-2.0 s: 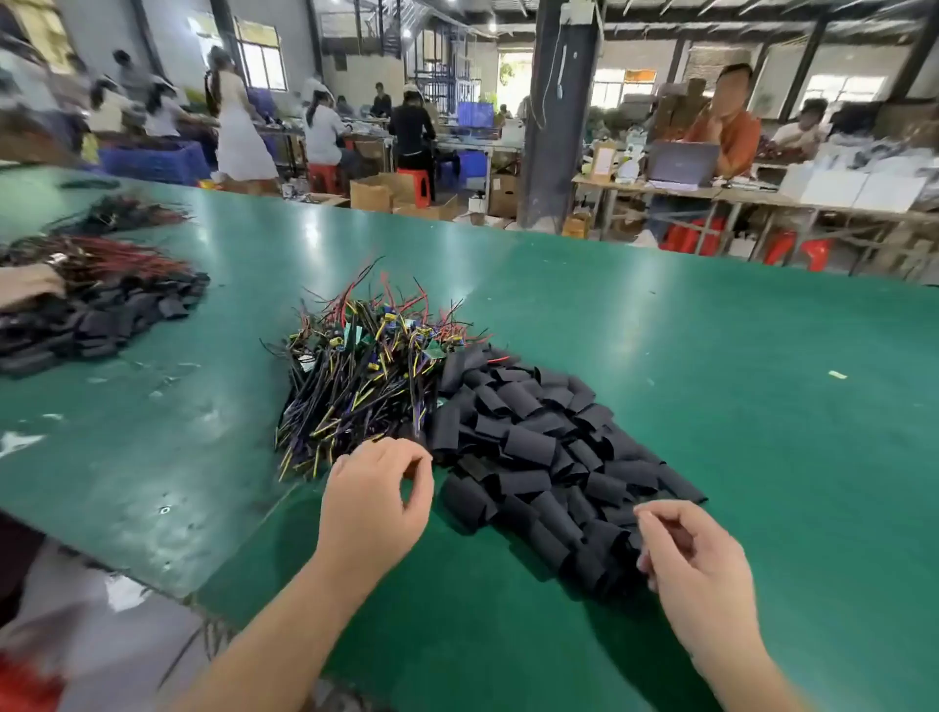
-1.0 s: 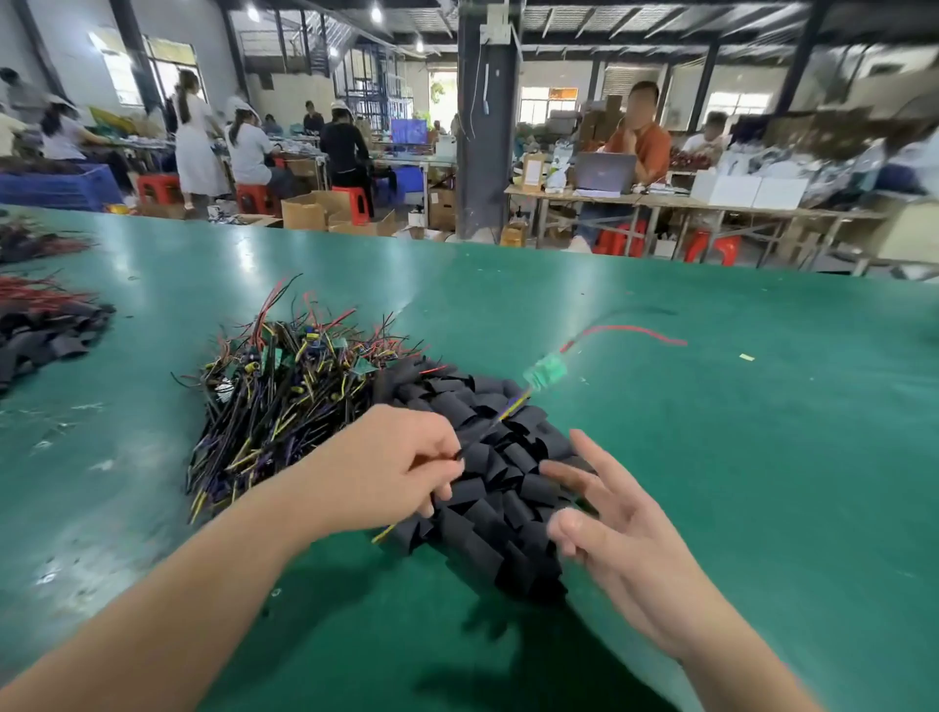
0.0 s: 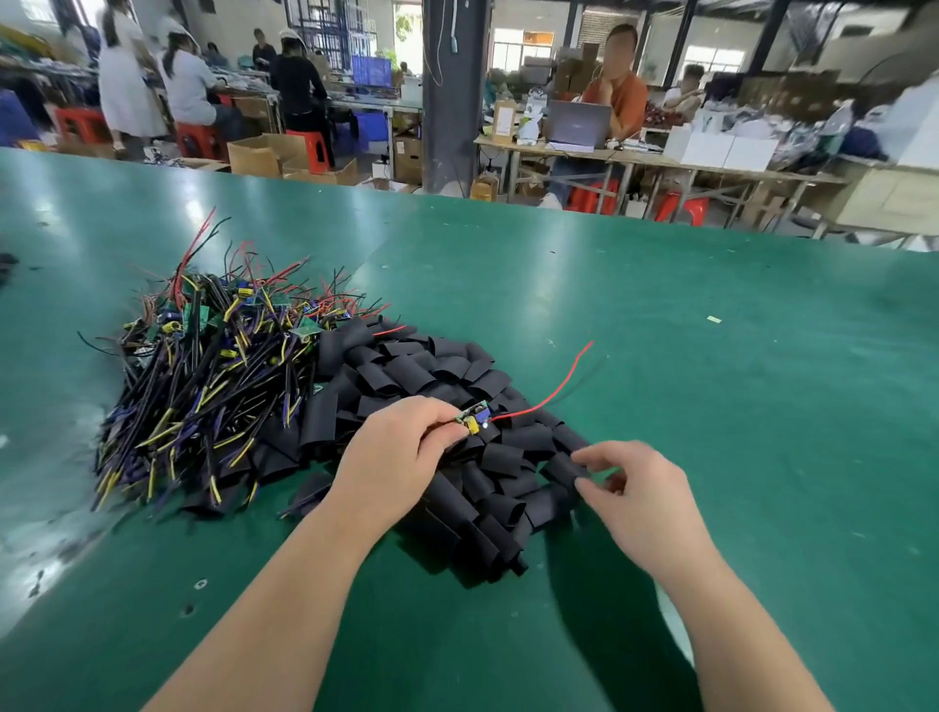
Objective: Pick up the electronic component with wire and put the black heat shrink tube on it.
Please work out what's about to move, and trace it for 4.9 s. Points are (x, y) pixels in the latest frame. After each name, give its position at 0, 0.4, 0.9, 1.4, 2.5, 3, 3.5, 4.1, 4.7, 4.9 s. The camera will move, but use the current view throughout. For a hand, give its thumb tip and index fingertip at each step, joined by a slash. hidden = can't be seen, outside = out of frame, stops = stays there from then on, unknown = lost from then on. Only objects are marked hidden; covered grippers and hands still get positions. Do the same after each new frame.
small circuit board with wires: (474, 420) (464, 420) (478, 417) (531, 429) (516, 431) (533, 437) (517, 431) (534, 434) stops
black heat shrink tube: hidden hidden (611, 419) (596, 425) (655, 416) (582, 434) (646, 410) (598, 424) (562, 438) (567, 434)
left hand: (456, 423)/(462, 416) (465, 437)/(454, 393) (470, 428)/(475, 408) (541, 437)/(557, 433) (520, 425)/(534, 424) (536, 446)/(538, 452) (484, 439)/(496, 445) (507, 427)/(521, 440) (514, 435)/(530, 446) (516, 435)/(530, 441)
right hand: (581, 484)/(566, 465) (531, 451)/(526, 436) (598, 445)/(585, 414) (582, 449)/(572, 408) (651, 419)/(634, 415) (569, 441)/(562, 421) (625, 412)/(637, 391) (592, 437)/(597, 401) (566, 460)/(560, 422) (565, 449)/(565, 420)

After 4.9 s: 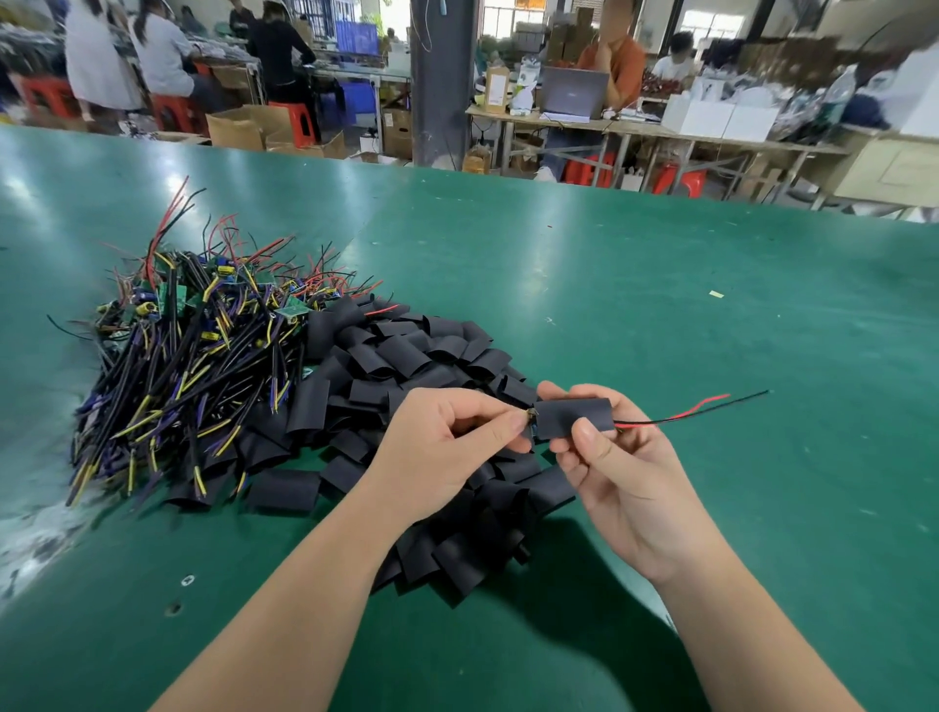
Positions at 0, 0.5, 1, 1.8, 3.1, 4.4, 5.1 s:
small circuit board with wires: (538, 421) (543, 423) (541, 416) (545, 417) (640, 388) (695, 426) (695, 426)
black heat shrink tube: (574, 417) (568, 417) (574, 414) (574, 413) (649, 388) (691, 413) (691, 413)
small circuit board with wires: hidden hidden hidden hidden hidden (510, 373) (522, 394)
left hand: (518, 418)/(533, 424) (526, 413)/(523, 449) (521, 402)/(507, 436) (532, 413)/(521, 433) (461, 375)/(457, 369) (468, 354)/(492, 343) (493, 403)/(489, 376)
right hand: (571, 432)/(572, 402) (597, 417)/(566, 404) (593, 403)/(579, 394) (600, 406)/(580, 396) (655, 376)/(657, 383) (496, 421)/(518, 348) (542, 380)/(523, 395)

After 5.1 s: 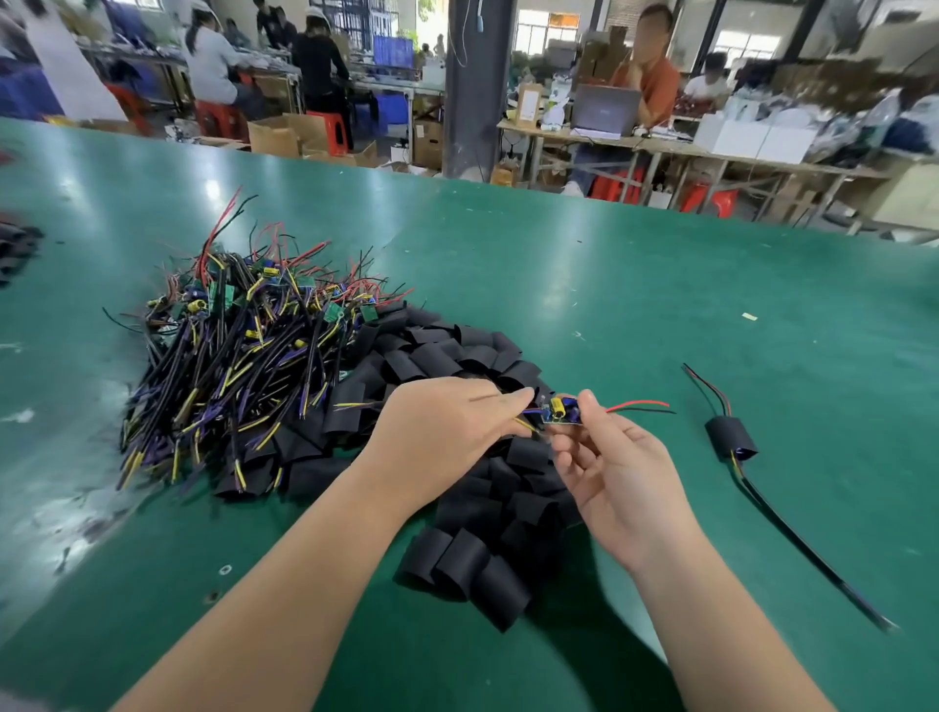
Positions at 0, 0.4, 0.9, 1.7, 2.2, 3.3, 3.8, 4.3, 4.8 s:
small circuit board with wires: (559, 408) (545, 413) (492, 391) (486, 371) (523, 397) (539, 416) (543, 428) (698, 380) (710, 442)
black heat shrink tube: hidden hidden hidden (630, 387) (695, 382) (596, 409) (558, 428) (712, 377) (710, 439)
left hand: (530, 415)/(526, 388) (519, 404)/(510, 419) (476, 393)/(477, 398) (454, 380)/(466, 372) (484, 403)/(500, 396) (515, 422)/(527, 435) (515, 432)/(517, 447) (392, 337)/(398, 349) (314, 325)/(294, 356)
right hand: (580, 396)/(559, 410) (570, 406)/(545, 395) (459, 513)/(458, 481) (621, 407)/(621, 382) (724, 372)/(685, 371) (588, 430)/(582, 395) (547, 447)/(540, 413) (711, 385)/(719, 385) (713, 443)/(721, 418)

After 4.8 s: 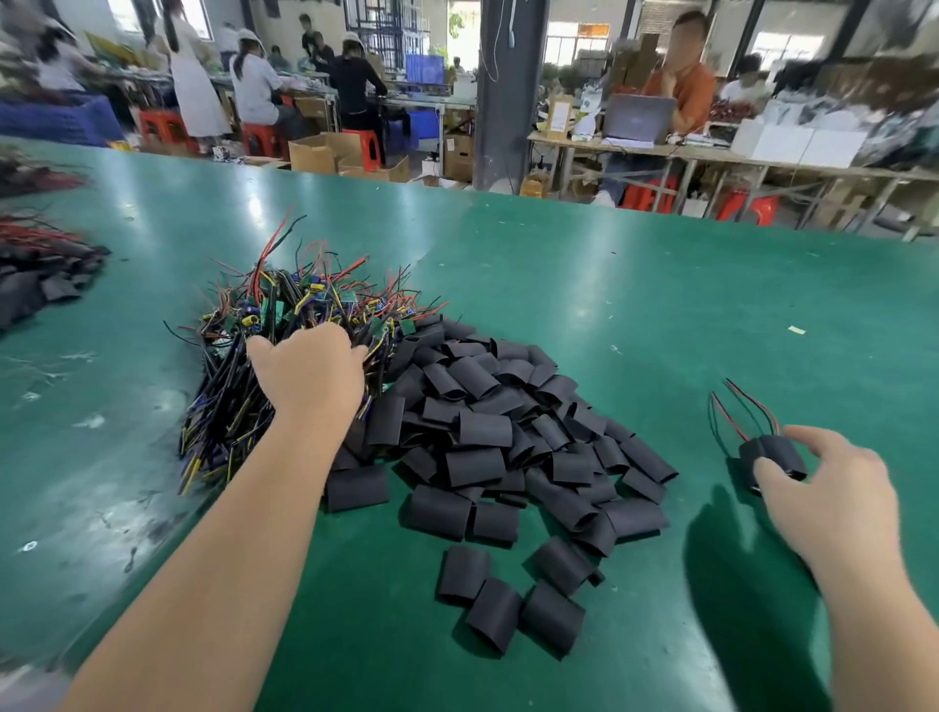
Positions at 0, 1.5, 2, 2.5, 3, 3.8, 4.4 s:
small circuit board with wires: hidden (579, 433) (536, 404) (501, 376) (499, 380) (520, 409) (552, 438)
black heat shrink tube: hidden hidden hidden hidden hidden (724, 395) (612, 430)
left hand: (356, 338)/(337, 368) (559, 429)/(561, 435) (513, 415)/(519, 431) (473, 386)/(487, 395) (479, 387)/(491, 397) (491, 415)/(506, 425) (524, 438)/(542, 456)
right hand: (763, 464)/(771, 437) (575, 451)/(590, 425) (551, 459)/(565, 446) (413, 537)/(434, 487) (445, 533)/(449, 476) (769, 395)/(691, 385) (598, 445)/(602, 407)

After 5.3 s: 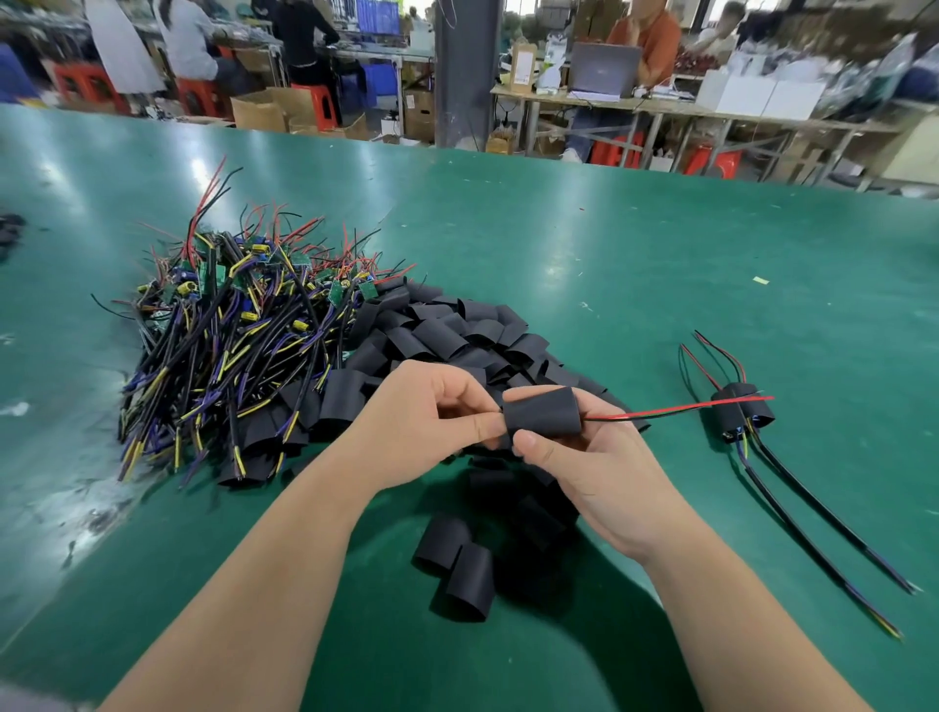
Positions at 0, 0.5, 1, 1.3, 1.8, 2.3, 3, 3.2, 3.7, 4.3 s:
small circuit board with wires: (531, 417) (647, 346) (736, 412) (720, 414) (690, 417) stops
black heat shrink tube: (543, 414) (664, 345) (738, 409) (727, 408) (706, 406) (684, 404) stops
small circuit board with wires: hidden hidden hidden hidden (660, 360) (541, 387) (523, 390) (487, 362) (458, 342) (455, 337)
left hand: (506, 420)/(505, 429) (448, 333)/(452, 345) (339, 344)/(325, 338) (318, 311)/(330, 312) (421, 337)/(442, 339) (533, 384)/(524, 366) (499, 393)/(505, 403) (454, 359)/(461, 370) (420, 342)/(426, 343) (415, 340)/(426, 343)
right hand: (513, 441)/(506, 392) (654, 348)/(675, 355) (713, 408)/(718, 395) (649, 399)/(633, 389) (604, 381)/(605, 330) (558, 396)/(556, 389) (544, 412)/(551, 373) (550, 441)/(546, 406) (439, 452)/(440, 409) (621, 363)/(645, 343)

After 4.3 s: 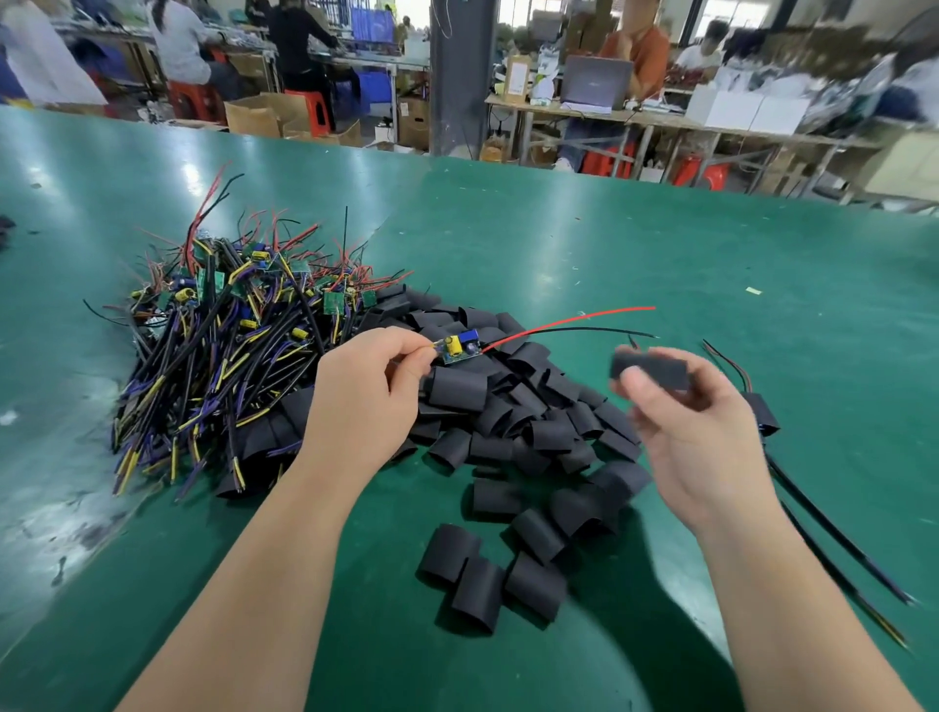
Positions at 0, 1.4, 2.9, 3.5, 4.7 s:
small circuit board with wires: (458, 346) (531, 392) (754, 366) hidden (728, 426)
black heat shrink tube: (650, 370) (590, 390) (755, 354) hidden (722, 415)
left hand: (417, 349)/(428, 352) (496, 393)/(509, 402) (339, 361)/(335, 328) (344, 357)/(345, 334) (477, 400)/(470, 383)
right hand: (625, 373)/(648, 353) (577, 399)/(574, 372) (776, 366)/(760, 342) (673, 406)/(655, 395) (578, 397)/(576, 382)

